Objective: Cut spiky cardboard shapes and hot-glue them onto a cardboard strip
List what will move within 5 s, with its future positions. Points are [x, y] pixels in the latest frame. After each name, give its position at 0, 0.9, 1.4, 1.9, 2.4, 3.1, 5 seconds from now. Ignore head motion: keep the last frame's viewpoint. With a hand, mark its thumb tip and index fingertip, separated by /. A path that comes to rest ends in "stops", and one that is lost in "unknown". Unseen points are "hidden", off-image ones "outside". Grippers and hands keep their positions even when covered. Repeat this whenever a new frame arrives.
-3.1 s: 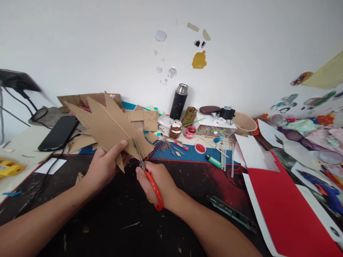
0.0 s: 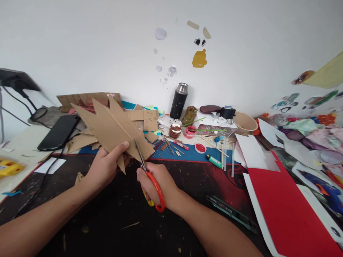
right hand: [134, 171]/[139, 182] [127, 174]/[138, 181] [121, 180]/[134, 178] [123, 174]/[136, 178] [122, 175]/[135, 175] [122, 177]/[134, 178] [121, 177]/[134, 178]

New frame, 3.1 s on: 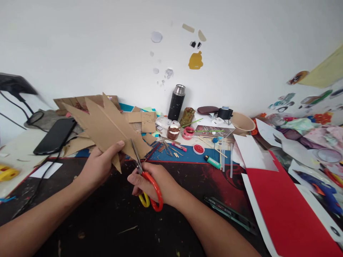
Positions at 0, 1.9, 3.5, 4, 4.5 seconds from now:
right hand: [119, 180]/[131, 181] [118, 180]/[132, 181] [125, 174]/[139, 183] [128, 174]/[138, 183] [118, 182]/[134, 180]

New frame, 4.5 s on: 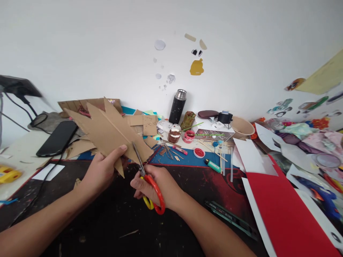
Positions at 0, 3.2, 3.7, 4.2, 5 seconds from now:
right hand: [120, 185]/[135, 183] [134, 177]/[141, 188] [135, 178]/[141, 187] [135, 178]/[142, 186] [122, 185]/[134, 186]

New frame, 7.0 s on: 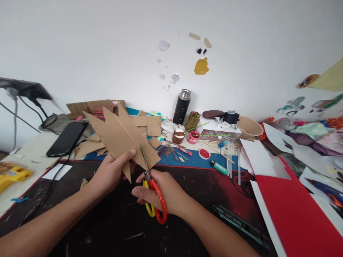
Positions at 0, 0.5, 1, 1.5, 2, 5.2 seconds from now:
right hand: [123, 196]/[137, 185] [120, 210]/[134, 182] [122, 214]/[132, 178] [125, 213]/[131, 179] [132, 179]/[138, 183] [127, 196]/[136, 189]

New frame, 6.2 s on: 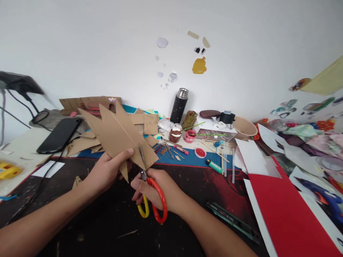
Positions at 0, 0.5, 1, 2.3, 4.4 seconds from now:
right hand: [122, 186]/[132, 186] [122, 187]/[134, 189] [125, 180]/[141, 190] [123, 184]/[135, 187] [121, 197]/[131, 184]

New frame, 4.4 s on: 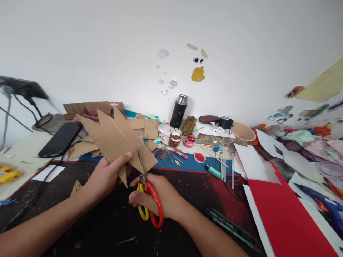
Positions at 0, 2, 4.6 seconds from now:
right hand: [120, 202]/[131, 189] [126, 186]/[131, 187] [132, 184]/[140, 196]

